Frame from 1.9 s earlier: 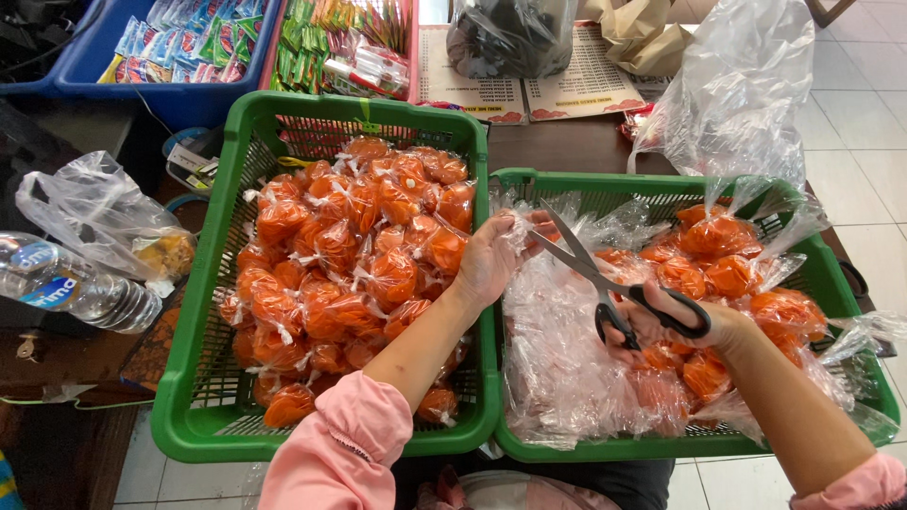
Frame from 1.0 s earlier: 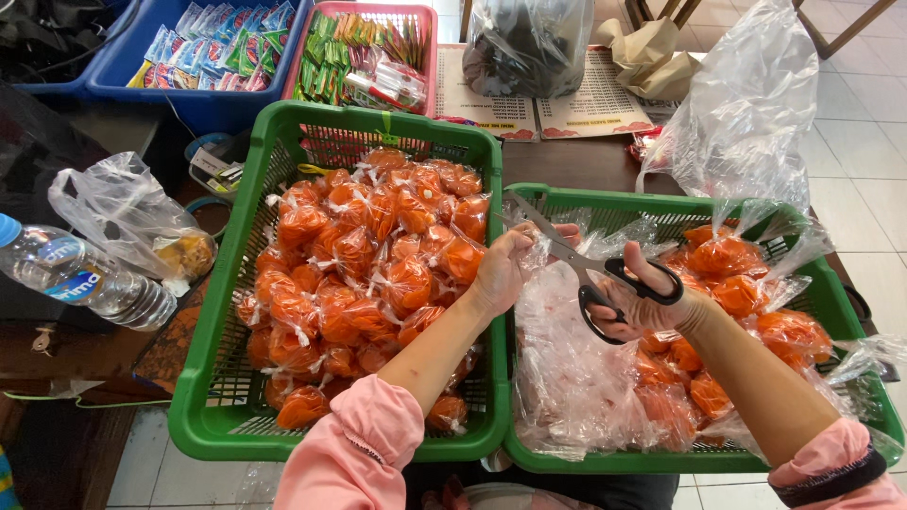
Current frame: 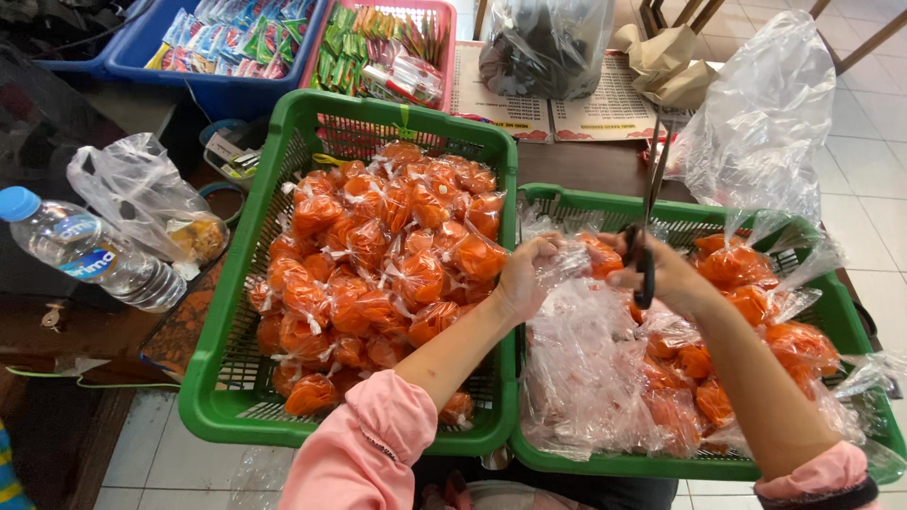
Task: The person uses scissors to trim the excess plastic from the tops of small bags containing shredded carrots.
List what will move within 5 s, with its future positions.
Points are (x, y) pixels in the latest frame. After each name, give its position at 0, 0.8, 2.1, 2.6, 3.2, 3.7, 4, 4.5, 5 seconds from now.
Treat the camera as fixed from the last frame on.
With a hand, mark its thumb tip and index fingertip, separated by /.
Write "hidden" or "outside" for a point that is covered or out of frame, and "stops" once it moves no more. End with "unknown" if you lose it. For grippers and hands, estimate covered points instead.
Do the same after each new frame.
black-handled scissors: (648, 215) (469, 200) (624, 244) (631, 243) (695, 210) (654, 244) (664, 284) (653, 291) (619, 277)
small bag of shredded carrots: (598, 256) (476, 232) hidden hidden hidden hidden hidden hidden hidden
small bag of shredded carrots: hidden hidden hidden hidden (657, 241) (571, 250) (562, 237) (559, 237) (591, 252)
left hand: (555, 250)/(562, 244) (573, 314)/(574, 316) (574, 387)/(579, 335) (571, 360)/(572, 320) (590, 243)/(607, 265) (565, 231)/(582, 234) (538, 215)/(561, 218) (538, 214)/(549, 217) (570, 236)/(571, 239)
right hand: (600, 292)/(616, 262) (483, 242)/(497, 221) (632, 278)/(653, 259) (629, 278)/(650, 271) (637, 257)/(671, 228) (630, 260)/(636, 266) (716, 310)/(677, 351) (717, 297)/(678, 360) (683, 271)/(636, 344)

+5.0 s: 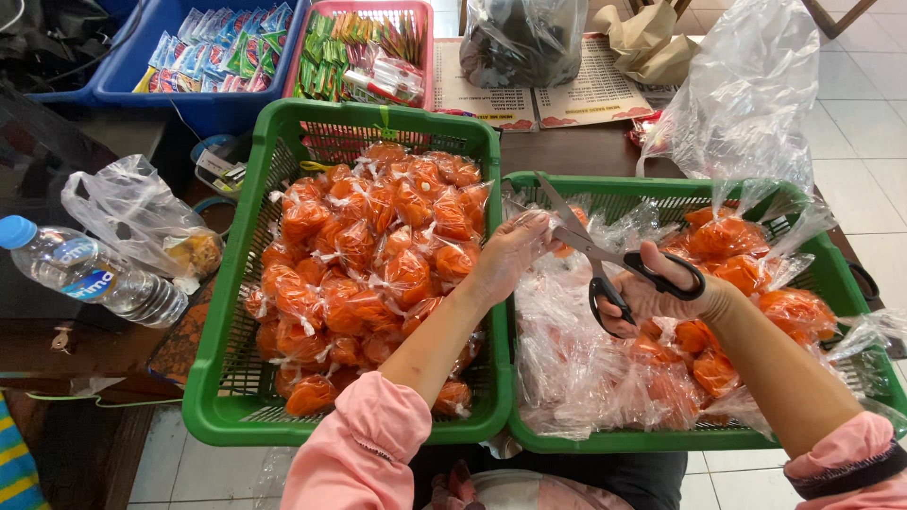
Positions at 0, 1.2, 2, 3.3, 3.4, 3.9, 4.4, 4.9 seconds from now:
black-handled scissors: (594, 252) (598, 248) (653, 156) (604, 189) (651, 191) (646, 190) (596, 184) (626, 275)
small bag of shredded carrots: (567, 231) (584, 238) (598, 192) (422, 229) stops
small bag of shredded carrots: hidden hidden hidden hidden (644, 282) (629, 265) (561, 264) (540, 223)
left hand: (545, 217)/(546, 220) (576, 245)/(585, 243) (553, 225)/(564, 225) (580, 287)/(592, 267) (578, 289)/(593, 270) (581, 275)/(592, 267) (571, 229)/(574, 227) (518, 197)/(535, 203)
right hand: (653, 240)/(616, 317) (649, 223)/(618, 304) (568, 213)/(603, 201) (592, 232)/(608, 215) (626, 244)/(646, 225) (631, 228)/(644, 228) (567, 225)/(589, 212) (681, 292)/(642, 344)

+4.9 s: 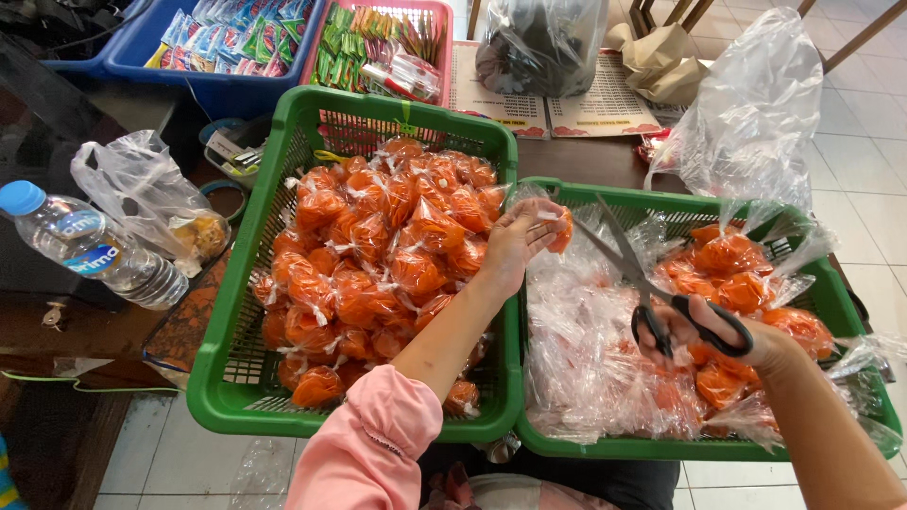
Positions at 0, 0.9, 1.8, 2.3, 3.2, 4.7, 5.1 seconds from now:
black-handled scissors: (642, 283) (601, 256) (645, 211) (657, 195) (433, 195) (623, 187) (635, 229)
small bag of shredded carrots: (556, 228) (583, 246) (599, 246) (608, 229) (485, 194) hidden hidden
small bag of shredded carrots: hidden hidden hidden hidden hidden (601, 268) (566, 230)
left hand: (534, 201)/(550, 208) (565, 211)/(580, 220) (581, 220)/(594, 232) (580, 228)/(588, 243) (592, 327)/(590, 303) (610, 272)/(604, 262) (542, 203)/(552, 213)
right hand: (697, 302)/(653, 351) (656, 249)/(611, 320) (683, 217)/(622, 258) (594, 245)/(619, 226) (459, 232)/(466, 204) (598, 232)/(617, 214) (620, 249)/(619, 271)

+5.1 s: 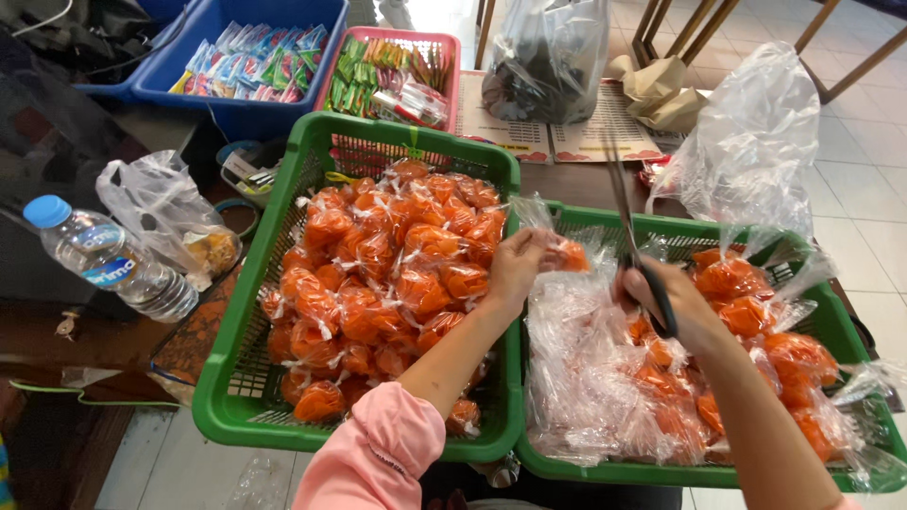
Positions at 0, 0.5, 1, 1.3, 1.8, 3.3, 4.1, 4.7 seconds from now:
black-handled scissors: (633, 255) (595, 300) (587, 273) (587, 271) (588, 271) (454, 225) (670, 217) (643, 220)
small bag of shredded carrots: (567, 255) (555, 235) (580, 250) (579, 254) (585, 258) (483, 222) stops
small bag of shredded carrots: hidden hidden hidden hidden hidden hidden (644, 282) (619, 278)
left hand: (544, 228)/(554, 238) (526, 220)/(527, 222) (546, 230)/(550, 233) (552, 231)/(560, 238) (556, 239)/(557, 244) (589, 331)/(590, 322) (604, 345)/(601, 309) (595, 290)/(602, 258)
right hand: (619, 275)/(619, 296) (631, 314)/(604, 368) (637, 270)/(583, 339) (638, 261)/(594, 332) (641, 259)/(605, 328) (470, 276)/(485, 253) (651, 249)/(677, 242) (630, 254)/(643, 246)

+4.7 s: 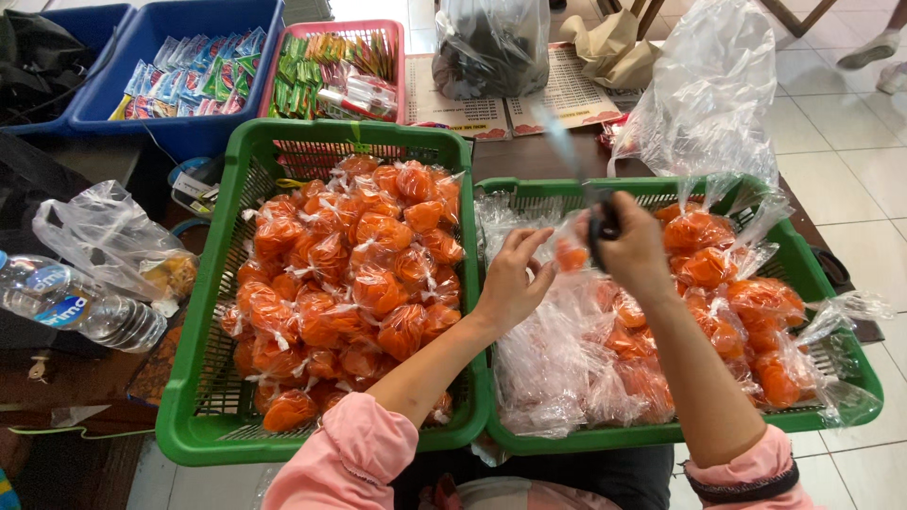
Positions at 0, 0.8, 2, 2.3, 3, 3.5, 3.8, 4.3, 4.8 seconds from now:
black-handled scissors: (588, 187) (579, 284) (548, 243) (545, 249) (610, 182) (566, 200) (431, 243) (403, 247) (623, 220)
small bag of shredded carrots: (572, 249) (506, 233) (506, 232) (531, 235) (556, 240) (526, 215) (423, 267) stops
left hand: (550, 265)/(553, 231) (489, 212)/(500, 212) (512, 215)/(523, 221) (508, 210)/(521, 217) (511, 212)/(527, 229) (555, 298)/(554, 266) (558, 309)/(546, 282) (576, 322)/(564, 286) (572, 387)/(591, 305)
right hand: (579, 224)/(592, 214) (610, 302)/(601, 349) (599, 228)/(567, 302) (598, 226)/(570, 304) (574, 220)/(580, 230) (527, 239)/(549, 214) (452, 282)/(455, 255) (432, 279)/(433, 246) (627, 259)/(651, 241)

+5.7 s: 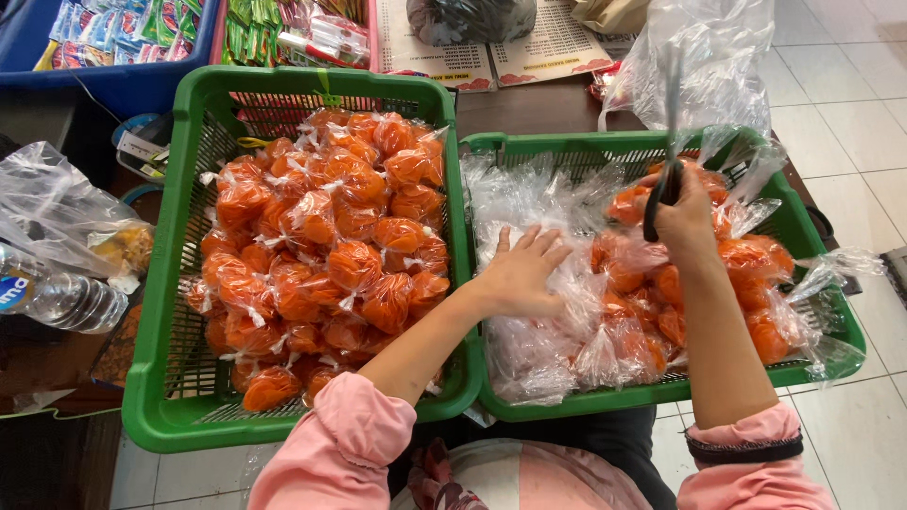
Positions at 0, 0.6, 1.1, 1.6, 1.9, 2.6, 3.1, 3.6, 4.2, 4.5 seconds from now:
black-handled scissors: (670, 159) (680, 141) (635, 172) (582, 241) (564, 233) (537, 207) (537, 205) (580, 161) (598, 118) (506, 160)
small bag of shredded carrots: (632, 205) (589, 168) (560, 191) (489, 198) (496, 202) (507, 202) (501, 174) (511, 187) (554, 153) (477, 172)
left hand: (557, 305)/(570, 252) (551, 218)/(555, 214) (516, 184)/(528, 202) (469, 163)/(471, 183) (482, 164)/(474, 186) (497, 192)/(509, 187) (502, 196)/(510, 190) (497, 199)/(522, 177) (548, 224)/(541, 188) (572, 285)/(552, 228)
right hand: (631, 201)/(646, 183) (620, 163)/(627, 161) (581, 203)/(593, 197) (621, 240)/(588, 291) (602, 228)/(579, 298) (591, 180)/(562, 273) (592, 178)/(573, 269) (631, 148)/(563, 217) (549, 167)/(568, 159) (451, 191)/(481, 171)

